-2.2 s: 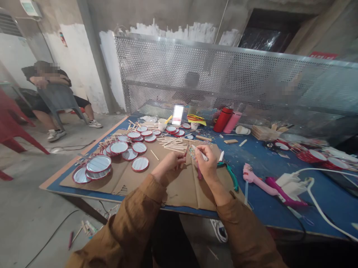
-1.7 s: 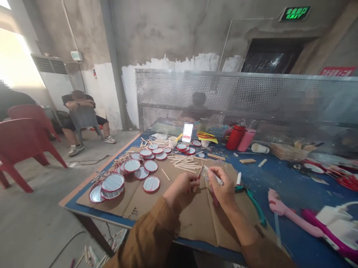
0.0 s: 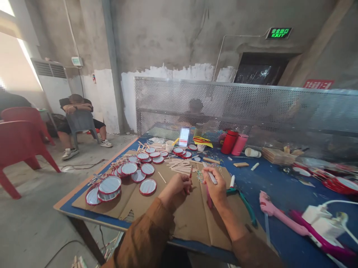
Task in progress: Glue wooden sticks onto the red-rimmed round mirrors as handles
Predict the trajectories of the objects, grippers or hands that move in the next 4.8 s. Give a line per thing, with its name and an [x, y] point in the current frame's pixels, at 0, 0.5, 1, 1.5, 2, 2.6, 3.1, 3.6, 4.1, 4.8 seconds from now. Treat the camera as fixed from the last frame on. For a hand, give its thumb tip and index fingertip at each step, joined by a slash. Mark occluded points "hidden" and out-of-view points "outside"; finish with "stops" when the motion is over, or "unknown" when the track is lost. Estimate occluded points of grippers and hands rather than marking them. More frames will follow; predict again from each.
small white glue tube: [212, 177] [210, 177] [207, 179] stops

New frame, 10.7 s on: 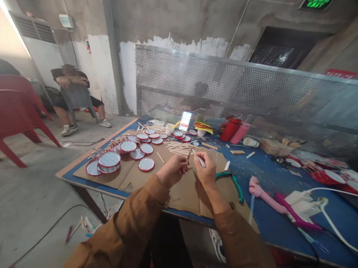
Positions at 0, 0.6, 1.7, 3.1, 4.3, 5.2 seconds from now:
wooden stick: [189, 156] [189, 156] [189, 156] [189, 155] [185, 148] [189, 152]
small white glue tube: [200, 160] [200, 160] [201, 160] [205, 160] [211, 161] [212, 166]
left hand: [189, 165]/[189, 166] [189, 166]/[189, 167] [188, 165]/[189, 167] [188, 164]/[189, 165] [186, 155]/[185, 157] [188, 159]/[187, 162]
right hand: [196, 156]/[195, 156] [195, 156]/[195, 156] [196, 156]/[196, 155] [200, 155]/[199, 154] [211, 160]/[209, 158] [219, 165]/[216, 163]

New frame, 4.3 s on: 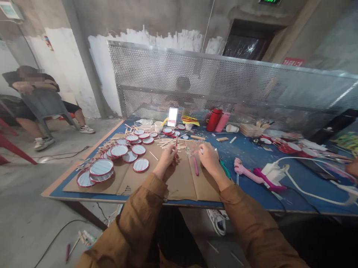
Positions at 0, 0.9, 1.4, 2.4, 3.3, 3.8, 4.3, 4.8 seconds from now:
wooden stick: [176, 144] [180, 146] [184, 155] [168, 161] [168, 157] [168, 161] [167, 163] [168, 164]
pink hot glue gun: [243, 170] [243, 170] [243, 170] [242, 173] [224, 186] [199, 191] [187, 195] [183, 193]
left hand: [178, 150]/[178, 151] [180, 154]/[179, 156] [183, 162]/[181, 165] [169, 168]/[169, 170] [167, 170]/[167, 172] [170, 176]/[171, 174] [169, 179]/[171, 176] [170, 178]/[172, 177]
right hand: [201, 151]/[199, 149] [208, 153]/[205, 153] [247, 158]/[243, 155] [250, 178]/[250, 176] [218, 193]/[214, 187] [191, 190]/[188, 192] [179, 196]/[181, 201] [176, 194]/[178, 195]

